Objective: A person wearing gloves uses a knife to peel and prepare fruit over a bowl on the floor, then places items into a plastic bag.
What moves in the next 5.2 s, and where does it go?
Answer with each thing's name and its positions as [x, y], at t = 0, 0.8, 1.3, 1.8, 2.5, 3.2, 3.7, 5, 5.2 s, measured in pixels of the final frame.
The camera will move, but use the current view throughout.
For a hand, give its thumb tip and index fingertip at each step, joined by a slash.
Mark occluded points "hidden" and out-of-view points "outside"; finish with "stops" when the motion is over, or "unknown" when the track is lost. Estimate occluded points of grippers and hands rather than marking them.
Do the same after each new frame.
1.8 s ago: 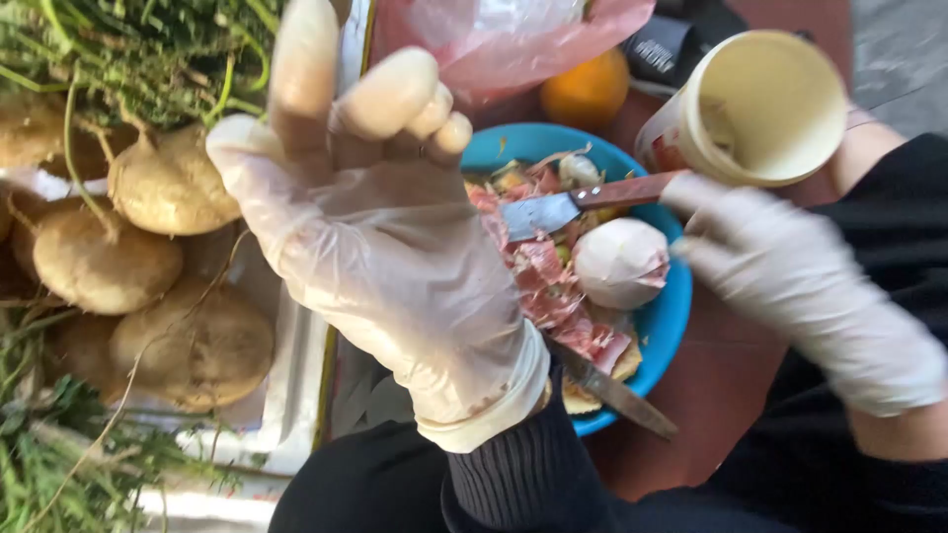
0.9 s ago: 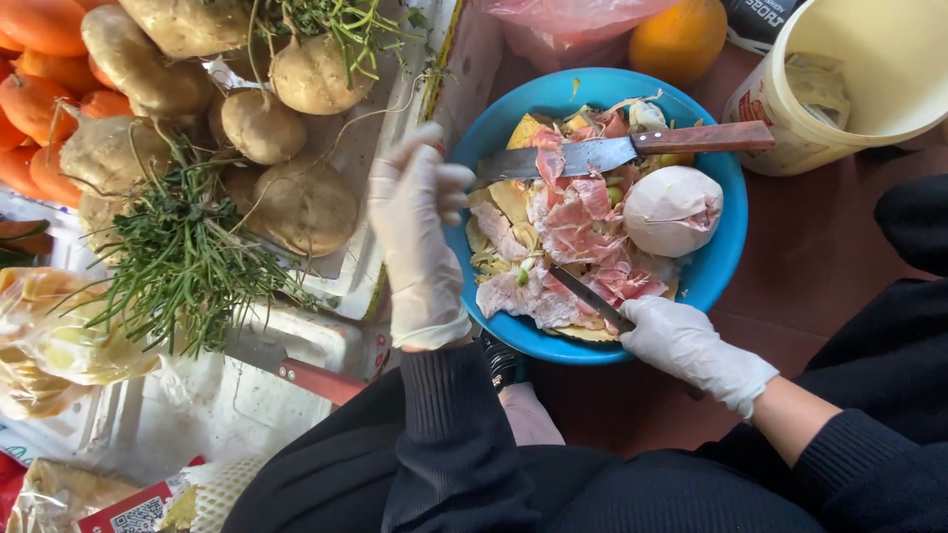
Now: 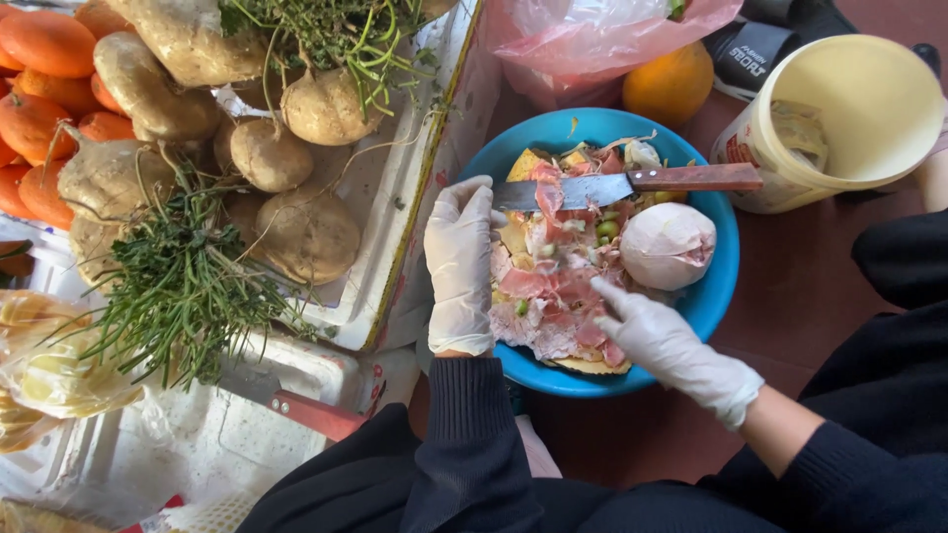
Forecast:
small dark knife with brown wooden handle: [633, 290] [675, 177] [702, 136] [809, 99] [846, 235] [829, 246] [684, 263] [602, 357] [602, 359]
pink pomelo segment: [640, 327] [640, 327] [640, 327] [640, 327] [640, 327] [621, 322] [629, 306] [537, 273] [538, 271]
left hand: [483, 192]/[484, 179] [484, 180]/[490, 166] [488, 167]/[491, 154] [603, 236]/[600, 243] [584, 324]/[570, 320] [569, 309]/[578, 315] [601, 323]/[588, 283] [522, 250]/[535, 227] [524, 253]/[539, 231]
right hand: [601, 327]/[590, 282] [694, 189]/[695, 180] [716, 165]/[708, 146] [782, 152]/[766, 145] [817, 256]/[777, 227] [792, 268]/[753, 238] [637, 288]/[654, 222] [608, 385]/[615, 293] [608, 386]/[615, 293]

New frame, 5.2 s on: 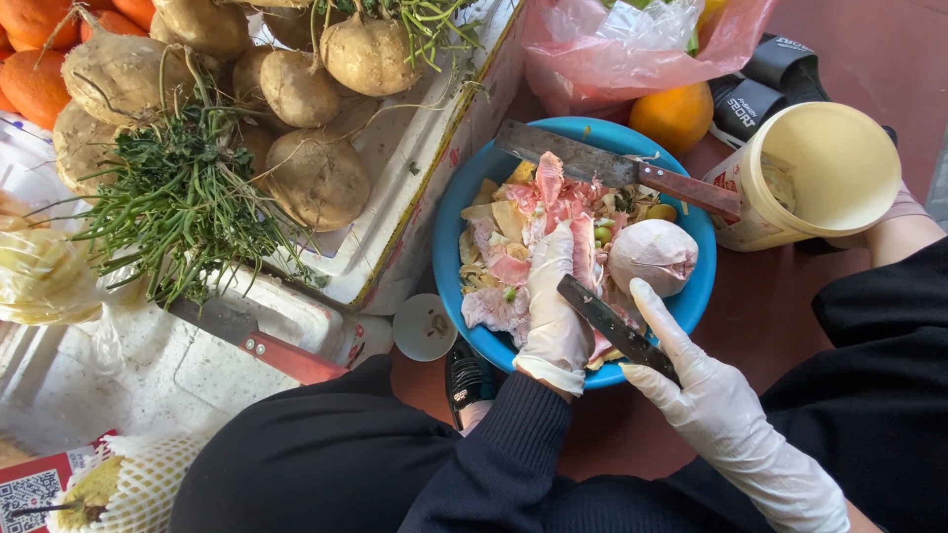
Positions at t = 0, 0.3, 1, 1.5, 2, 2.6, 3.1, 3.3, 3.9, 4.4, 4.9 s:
small dark knife with brown wooden handle: [637, 348] [641, 324] [640, 337] [633, 333] [641, 321] [698, 308] [738, 257] [735, 258] [686, 344] [590, 313] [590, 313]
pink pomelo segment: [584, 258] [605, 264] [603, 255] [608, 262] [616, 260] [623, 276] [650, 293] [656, 301] [639, 318] [647, 282] [651, 271]
left hand: [558, 242]/[571, 226] [570, 247]/[582, 233] [574, 241]/[583, 227] [578, 244]/[588, 235] [590, 241]/[603, 231] [604, 236]/[624, 236] [641, 263]/[662, 254] [647, 275]/[673, 264] [638, 297]/[657, 331] [636, 257]/[636, 255] [631, 256]/[629, 246]
right hand: [626, 378]/[642, 293] [641, 359]/[654, 277] [640, 369]/[643, 285] [633, 366]/[640, 277] [640, 362]/[653, 266] [693, 289]/[672, 256] [747, 245]/[722, 214] [741, 241]/[723, 208] [643, 280]/[628, 253] [645, 285]/[648, 279] [667, 259]/[665, 248]

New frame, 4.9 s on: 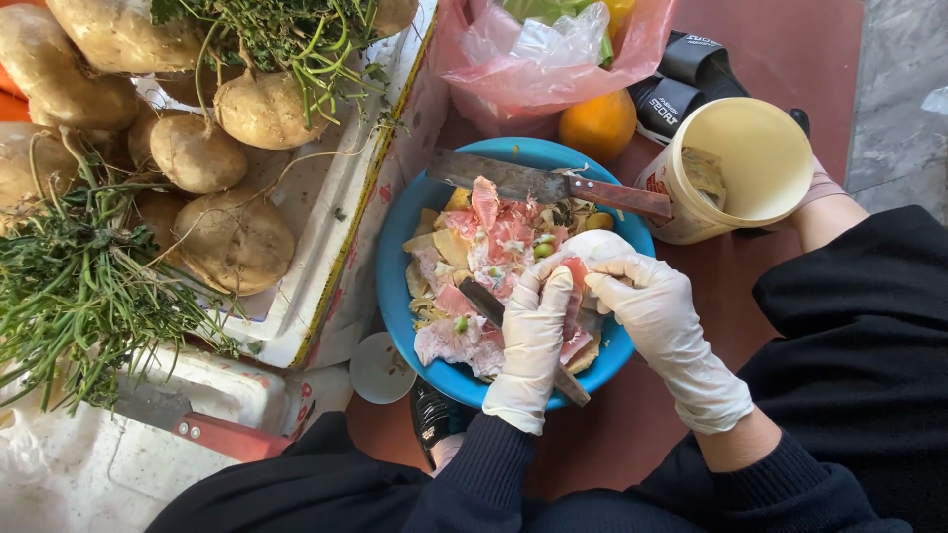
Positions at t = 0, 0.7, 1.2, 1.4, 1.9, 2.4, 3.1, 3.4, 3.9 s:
pink pomelo segment: [572, 296] [575, 294] [570, 294] [571, 292] [578, 292] [579, 301] [573, 303] [528, 286] [534, 290]
left hand: [559, 277]/[558, 266] [557, 270]/[555, 255] [593, 288]/[577, 268] [603, 299]/[573, 266] [596, 316]/[581, 269] [577, 292]/[571, 263] [548, 271]/[560, 262] [488, 247]/[506, 236] [516, 253]/[504, 242]
right hand: [593, 276]/[590, 265] [600, 291]/[587, 277] [614, 270]/[606, 265] [591, 297]/[589, 282] [603, 290]/[592, 286] [596, 289]/[590, 285] [594, 281]/[592, 285] [599, 258]/[577, 298] [542, 307]/[553, 311]

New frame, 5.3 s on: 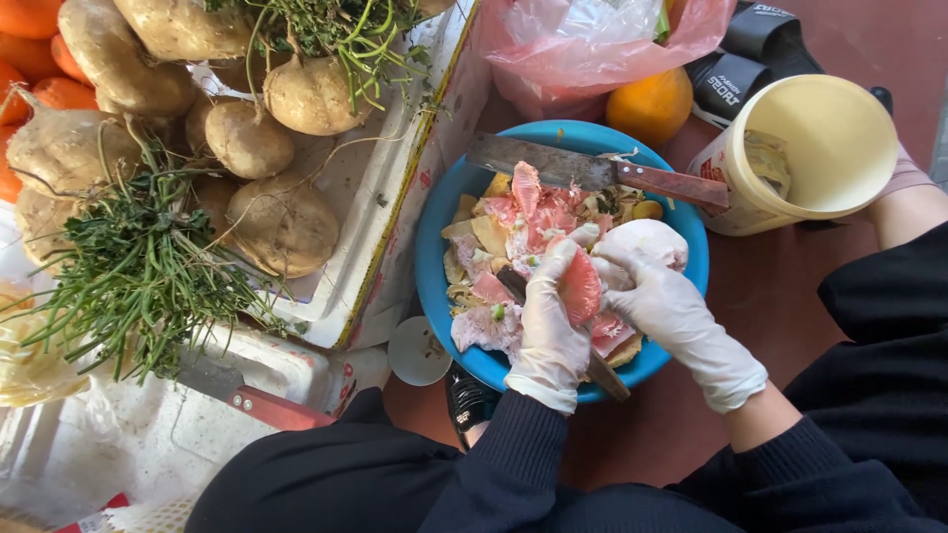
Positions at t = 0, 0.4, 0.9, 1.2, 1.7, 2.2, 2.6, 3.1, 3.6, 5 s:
pink pomelo segment: [579, 286] [572, 263] [629, 279] [611, 263] [623, 260] [626, 259] [627, 259] [635, 260] [630, 260] [619, 278]
left hand: [563, 237]/[575, 225] [580, 230]/[564, 222] [610, 264]/[621, 237] [584, 250]/[601, 228] [594, 245]/[589, 224] [605, 250]/[596, 228] [599, 259]/[603, 234] [612, 265]/[613, 238] [610, 264]/[609, 238] [618, 262]/[608, 253]
right hand: [592, 303]/[599, 251] [595, 290]/[593, 247] [662, 256]/[653, 234] [656, 260]/[644, 249] [649, 255]/[646, 233] [657, 250]/[653, 230] [670, 265]/[657, 250] [669, 263]/[665, 248] [661, 270]/[657, 253] [631, 277]/[630, 267]

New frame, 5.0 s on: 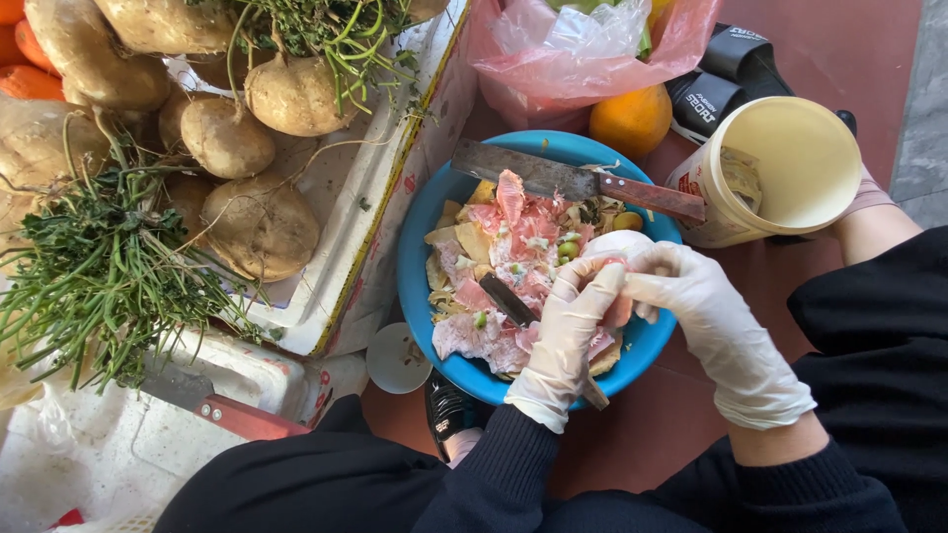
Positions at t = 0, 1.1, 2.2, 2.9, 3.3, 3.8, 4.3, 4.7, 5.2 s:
pink pomelo segment: [610, 289] [557, 283] [577, 282] [587, 288] [592, 289] [594, 290] [583, 282] stops
left hand: [609, 273]/[599, 264] [541, 236]/[533, 224] [553, 232]/[566, 228] [569, 258]/[575, 237] [578, 261]/[585, 241] [579, 259]/[585, 238] [562, 253]/[567, 231] [567, 257]/[571, 235] [566, 245]/[561, 226]
right hand: [623, 287]/[622, 278] [562, 309]/[581, 267] [579, 267]/[586, 258] [607, 275]/[601, 272] [601, 277]/[600, 271] [606, 283]/[605, 268] [606, 290]/[599, 273] [602, 286]/[595, 266] [614, 288]/[612, 273]

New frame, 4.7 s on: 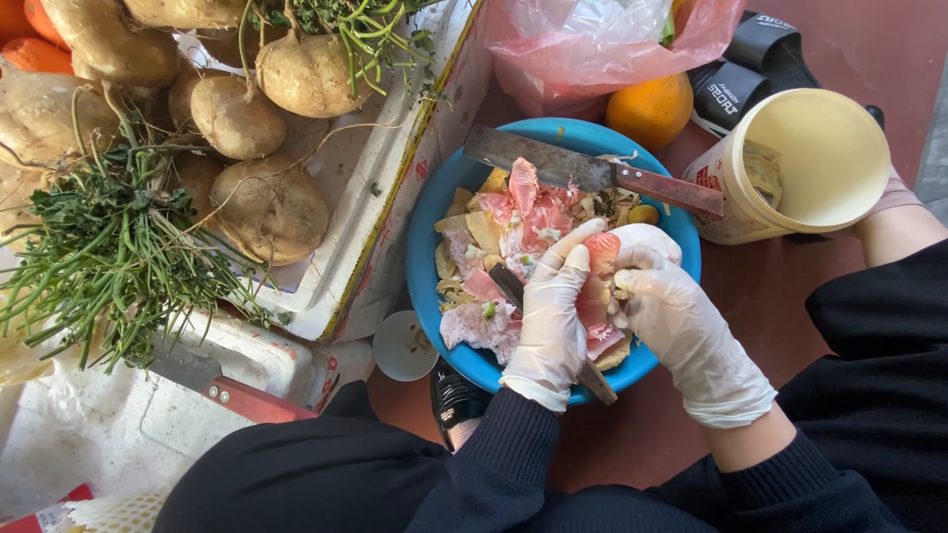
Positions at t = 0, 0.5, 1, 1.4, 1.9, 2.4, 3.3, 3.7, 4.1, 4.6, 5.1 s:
pink pomelo segment: [597, 277] [591, 272] [585, 273] [585, 271] [583, 270] [582, 270] [584, 264] [569, 265] [582, 268] [578, 277] [538, 274]
left hand: [582, 251]/[586, 229] [580, 238]/[576, 218] [568, 241]/[570, 218] [565, 242]/[568, 218] [560, 241]/[564, 217] [565, 239]/[571, 213] [559, 234]/[561, 211] [544, 233]/[551, 212] [563, 233]/[565, 218] [532, 226]/[558, 210] [496, 216]/[537, 202]
right hand: [616, 281]/[610, 261] [628, 284]/[626, 269] [606, 290]/[603, 281] [604, 291]/[604, 287] [602, 302]/[600, 297] [613, 297]/[605, 289] [589, 291]/[600, 268] [609, 274]/[617, 265] [592, 283]/[587, 251] [596, 287]/[593, 262] [578, 340]/[573, 316]

